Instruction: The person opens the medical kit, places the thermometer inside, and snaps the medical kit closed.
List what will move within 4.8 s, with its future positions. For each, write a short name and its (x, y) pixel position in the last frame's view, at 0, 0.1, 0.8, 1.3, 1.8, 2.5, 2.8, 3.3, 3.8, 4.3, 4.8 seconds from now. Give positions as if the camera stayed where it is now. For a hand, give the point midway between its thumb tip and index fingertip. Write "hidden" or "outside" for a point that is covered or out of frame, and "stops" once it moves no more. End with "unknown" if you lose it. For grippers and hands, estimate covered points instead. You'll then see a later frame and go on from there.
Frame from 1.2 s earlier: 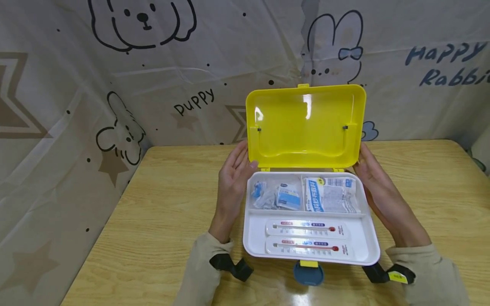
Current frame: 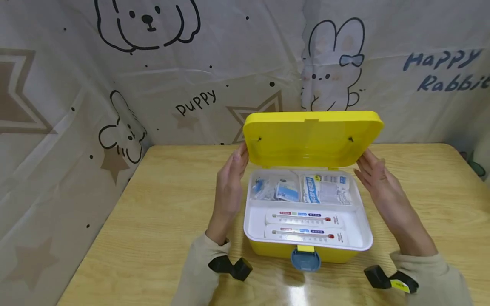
yellow medical kit box: (309, 192) (310, 194) (312, 205) (314, 207) (312, 210) stops
left hand: (242, 148) (243, 149) (245, 177) (249, 191) (251, 200) (251, 205) (252, 205) (254, 201) (265, 226) (303, 274) (318, 261)
right hand: (363, 151) (365, 152) (369, 176) (375, 191) (371, 190) (368, 195) (367, 195) (367, 194) (360, 185) (319, 174) unknown

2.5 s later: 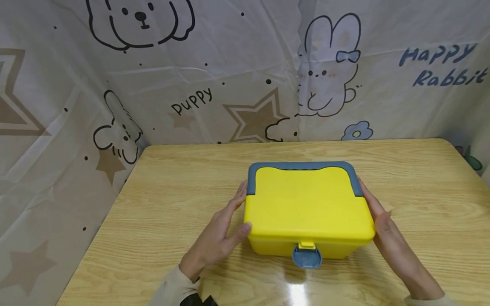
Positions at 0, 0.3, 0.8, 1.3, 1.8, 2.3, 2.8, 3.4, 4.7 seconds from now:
left hand: (249, 203) (250, 204) (252, 199) (263, 224) (302, 272) (318, 259) (308, 246) (310, 249) (302, 243)
right hand: (366, 191) (365, 191) (365, 190) (358, 181) (317, 171) unknown

